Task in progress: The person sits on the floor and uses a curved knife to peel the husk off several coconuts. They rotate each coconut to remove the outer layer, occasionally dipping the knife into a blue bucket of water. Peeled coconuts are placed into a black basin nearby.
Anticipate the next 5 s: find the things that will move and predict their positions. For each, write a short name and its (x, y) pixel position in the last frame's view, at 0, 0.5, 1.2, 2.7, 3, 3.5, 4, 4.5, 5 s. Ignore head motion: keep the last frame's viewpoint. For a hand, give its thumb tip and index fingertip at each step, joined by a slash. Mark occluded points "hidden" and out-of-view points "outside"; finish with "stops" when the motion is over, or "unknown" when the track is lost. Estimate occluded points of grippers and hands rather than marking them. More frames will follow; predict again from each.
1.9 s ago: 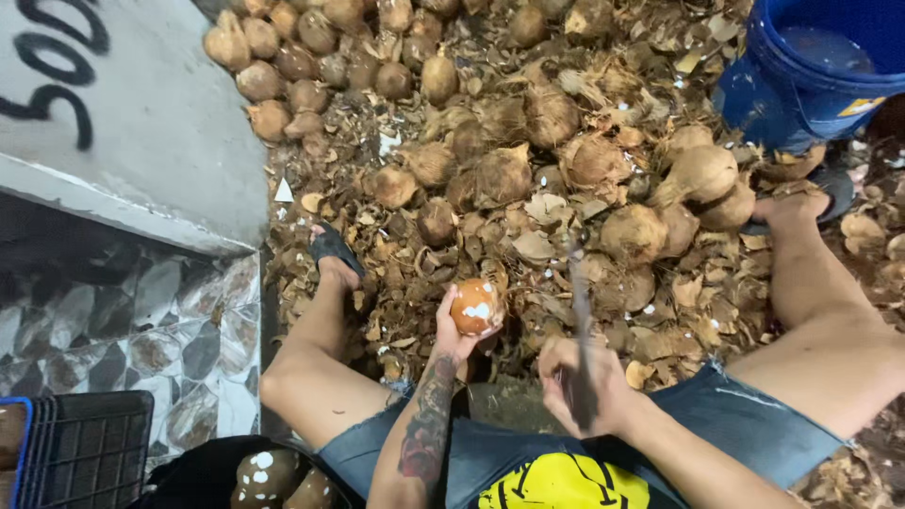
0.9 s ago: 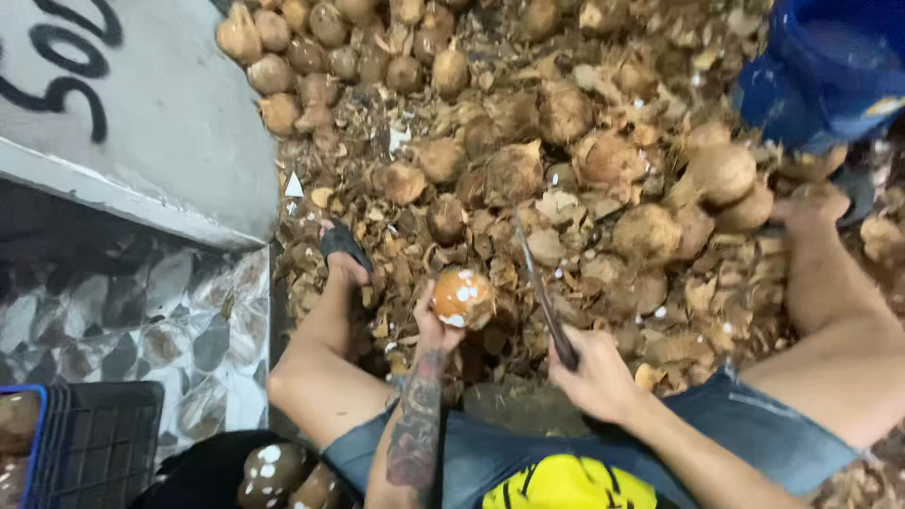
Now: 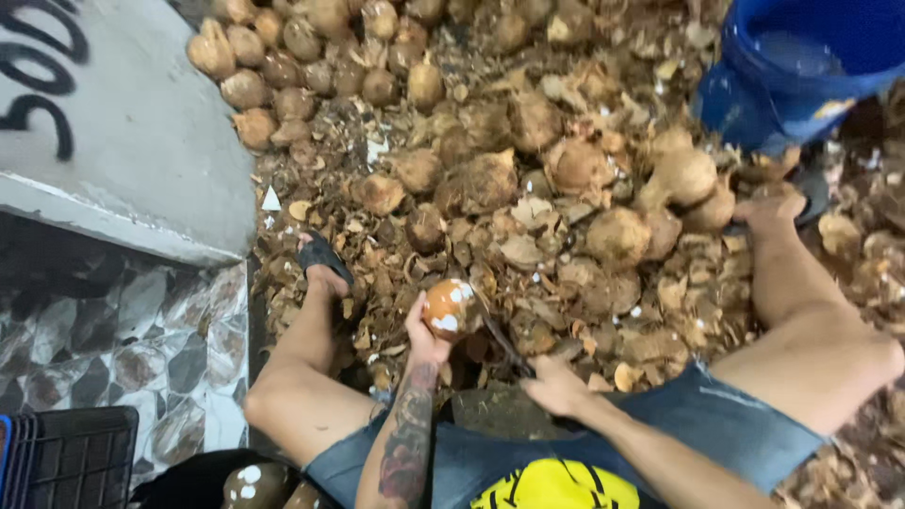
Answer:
curved knife: (499, 334) (501, 367) (496, 344) (533, 306) (508, 364) (490, 371) (495, 328) (505, 341) (491, 359)
orange-brown coconut with white spots: (451, 308) (448, 311) (447, 315) (440, 315) (444, 318) (441, 319) (428, 306) (448, 322) (454, 318)
left hand: (424, 296)/(452, 291) (419, 303)/(449, 298) (422, 302)/(450, 301) (400, 292)/(452, 289) (414, 305)/(442, 303) (413, 309)/(431, 304) (399, 307)/(438, 293) (429, 298)/(446, 300) (438, 294)/(448, 302)
right hand: (527, 389)/(533, 396) (502, 391)/(513, 395) (531, 397)/(519, 394) (544, 375)/(546, 375) (509, 403)/(515, 402) (516, 409)/(504, 389) (473, 390)/(485, 392) (528, 384)/(522, 375) (530, 397)/(538, 385)

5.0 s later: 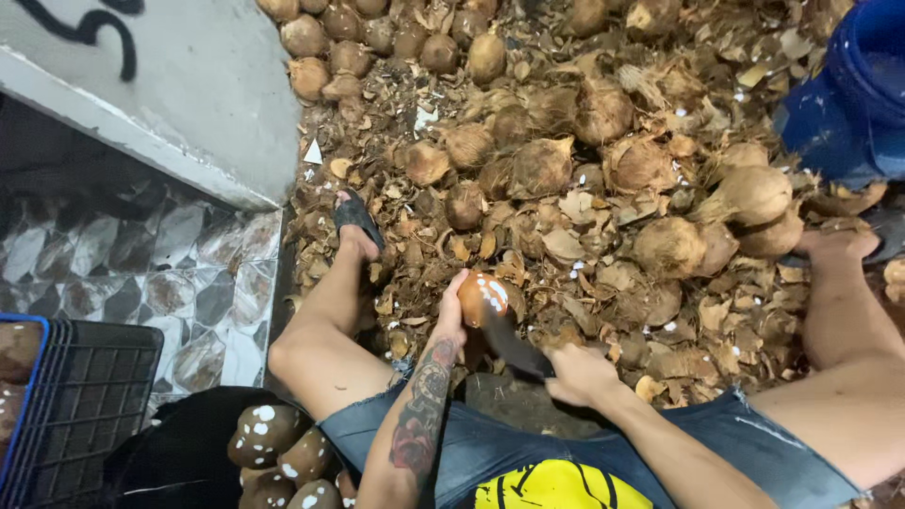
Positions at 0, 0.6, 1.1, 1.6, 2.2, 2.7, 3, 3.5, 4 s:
curved knife: (515, 346) (548, 303) (559, 324) (523, 342) (547, 317) (556, 337) (572, 321) (541, 336) (527, 322)
left hand: (472, 273)/(479, 283) (453, 268)/(481, 258) (446, 284)/(490, 277) (464, 282)/(485, 279) (435, 277)/(484, 266) (470, 286)/(492, 288) (459, 285)/(484, 286) (466, 282)/(493, 287) (453, 280)/(485, 281)
right hand: (549, 391)/(558, 380) (563, 366)/(564, 354) (581, 377)/(576, 380) (553, 391)/(545, 386) (562, 376)/(556, 375) (567, 373)/(572, 380) (565, 369)/(561, 351) (546, 388)/(539, 380) (551, 382)/(531, 364)

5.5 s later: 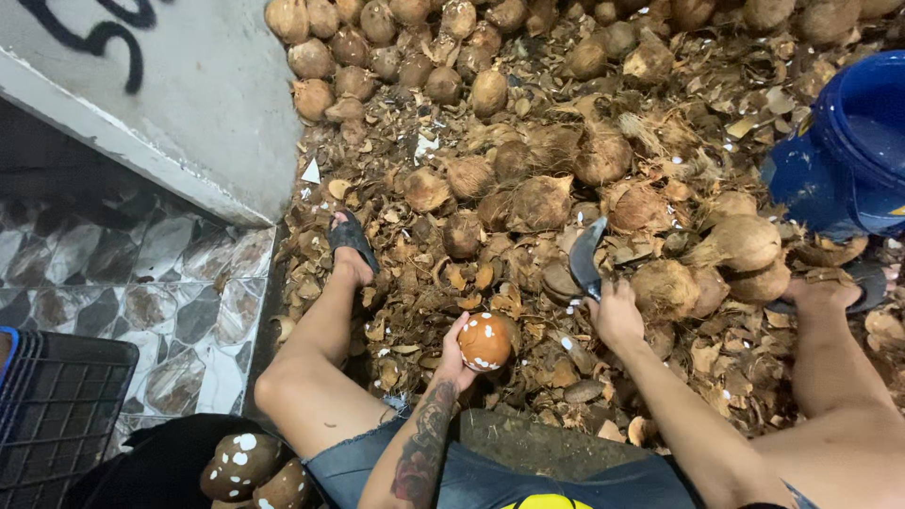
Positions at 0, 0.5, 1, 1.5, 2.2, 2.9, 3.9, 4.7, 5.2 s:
curved knife: (585, 266) (584, 295) (584, 295) (584, 295) (584, 295) (599, 279) (586, 284) (568, 433) (569, 445)
orange-brown coconut with white spots: (485, 341) (466, 321) (195, 413) outside outside stops
dark brown coconut: (462, 233) (462, 233) (462, 233) (462, 233) (462, 233) (462, 233) (449, 250) (473, 336) (475, 334)
left hand: (470, 314)/(487, 322) (450, 294)/(471, 294) (179, 393)/(184, 395) outside (106, 467)/(128, 472) (431, 234)/(434, 234) (409, 252)/(437, 241) (447, 321)/(472, 318) (454, 319)/(470, 321)
right hand: (582, 305)/(604, 288) (477, 335)/(477, 297) (219, 446)/(178, 392) (276, 482)/(276, 470) (260, 395)/(247, 396) (641, 356)/(631, 317) (592, 352)/(597, 340) (548, 444)/(558, 445) (564, 445)/(559, 451)

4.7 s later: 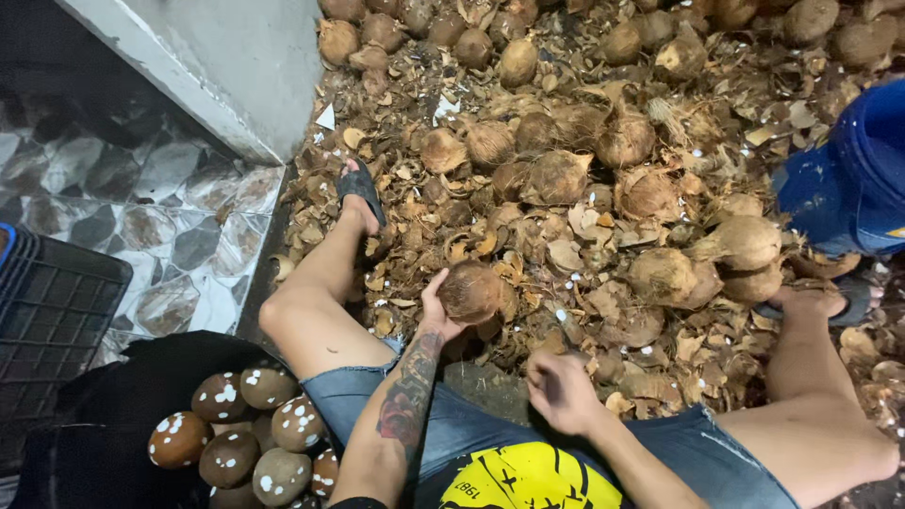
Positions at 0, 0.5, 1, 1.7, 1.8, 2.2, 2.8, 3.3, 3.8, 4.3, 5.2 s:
curved knife: (552, 385) (550, 396) (553, 422) (503, 334) (541, 358) (616, 418) (602, 396) (582, 317) (564, 317) (543, 306) (530, 359)
left hand: (447, 275)/(471, 277) (454, 274)/(469, 279) (458, 279)/(476, 283) (464, 278)/(478, 285) (459, 279)/(475, 279) (450, 279)/(477, 280) (446, 277)/(470, 278) (443, 273)/(473, 277) (459, 284)/(484, 290) (437, 269)/(462, 273) (452, 272)/(473, 275)

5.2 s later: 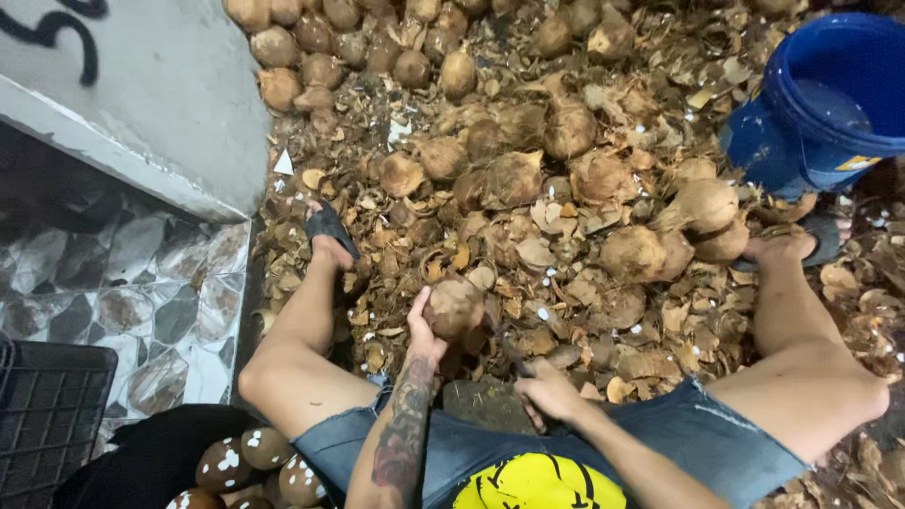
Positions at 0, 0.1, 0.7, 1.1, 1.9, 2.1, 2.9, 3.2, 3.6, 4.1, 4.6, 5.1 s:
curved knife: (518, 365) (524, 352) (521, 356) (563, 305) (496, 325) (555, 366) (508, 356) (533, 325) (592, 436) (567, 300) (478, 330) (497, 335)
dark brown coconut: (454, 308) (451, 307) (455, 312) (461, 310) (458, 313) (458, 314) (454, 312) (458, 319) (453, 313) (449, 310) (425, 297) (445, 300)
left hand: (429, 293)/(451, 291) (421, 294)/(446, 289) (426, 297)/(446, 291) (425, 292)/(468, 297) (437, 301)/(459, 296) (443, 301)/(444, 302) (430, 298)/(453, 297) (428, 297)/(466, 297) (431, 301)/(452, 296) (428, 298)/(449, 294) (394, 293)/(421, 279) (415, 292)/(442, 282)
right hand: (520, 398)/(526, 405) (526, 395)/(534, 407) (525, 394)/(527, 402) (554, 388)/(558, 390) (522, 387)/(517, 386) (517, 392)/(527, 400) (520, 402)/(522, 406) (532, 382)/(536, 386) (529, 384)/(533, 402) (537, 387)/(541, 389) (507, 397)/(516, 392) (516, 391)/(519, 401)

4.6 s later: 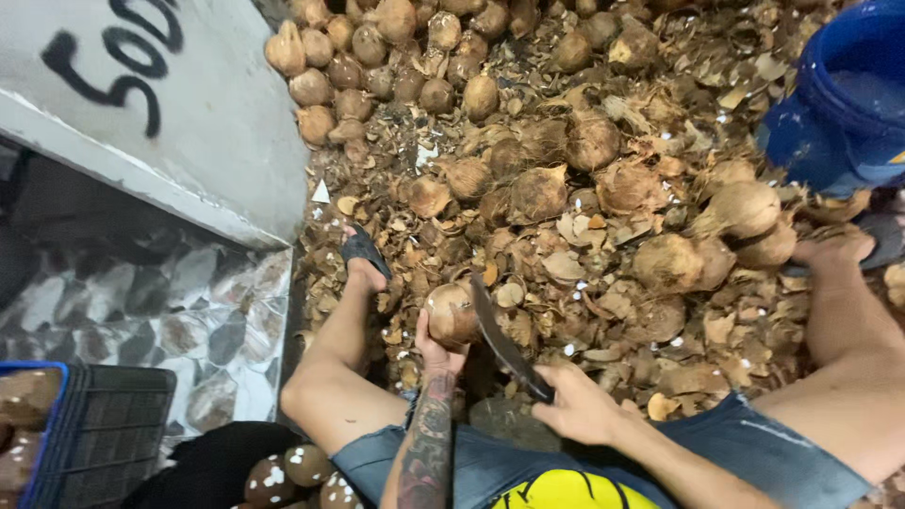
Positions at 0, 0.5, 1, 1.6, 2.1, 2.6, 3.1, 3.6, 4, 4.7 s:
curved knife: (506, 346) (528, 351) (625, 399) (564, 328) (552, 326) (529, 341) (556, 366) (538, 363) (579, 423) (594, 265)
dark brown coconut: (454, 315) (473, 318) (469, 322) (473, 329) (465, 321) (468, 325) (485, 336) (484, 333) (482, 327) (526, 253)
left hand: (424, 313)/(450, 298) (444, 310)/(470, 299) (440, 315)/(471, 311) (443, 318)/(475, 312) (432, 312)/(466, 303) (434, 316)/(468, 305) (455, 322)/(473, 317) (465, 318)/(482, 313) (463, 317)/(482, 308) (499, 248)/(526, 241)
right hand: (539, 415)/(548, 409) (550, 409)/(553, 419) (561, 434)/(581, 442) (565, 405)/(570, 403) (573, 403)/(579, 402) (557, 404)/(546, 385) (576, 415)/(584, 427) (575, 419)/(584, 426) (569, 433)/(570, 430) (602, 325)/(614, 328)

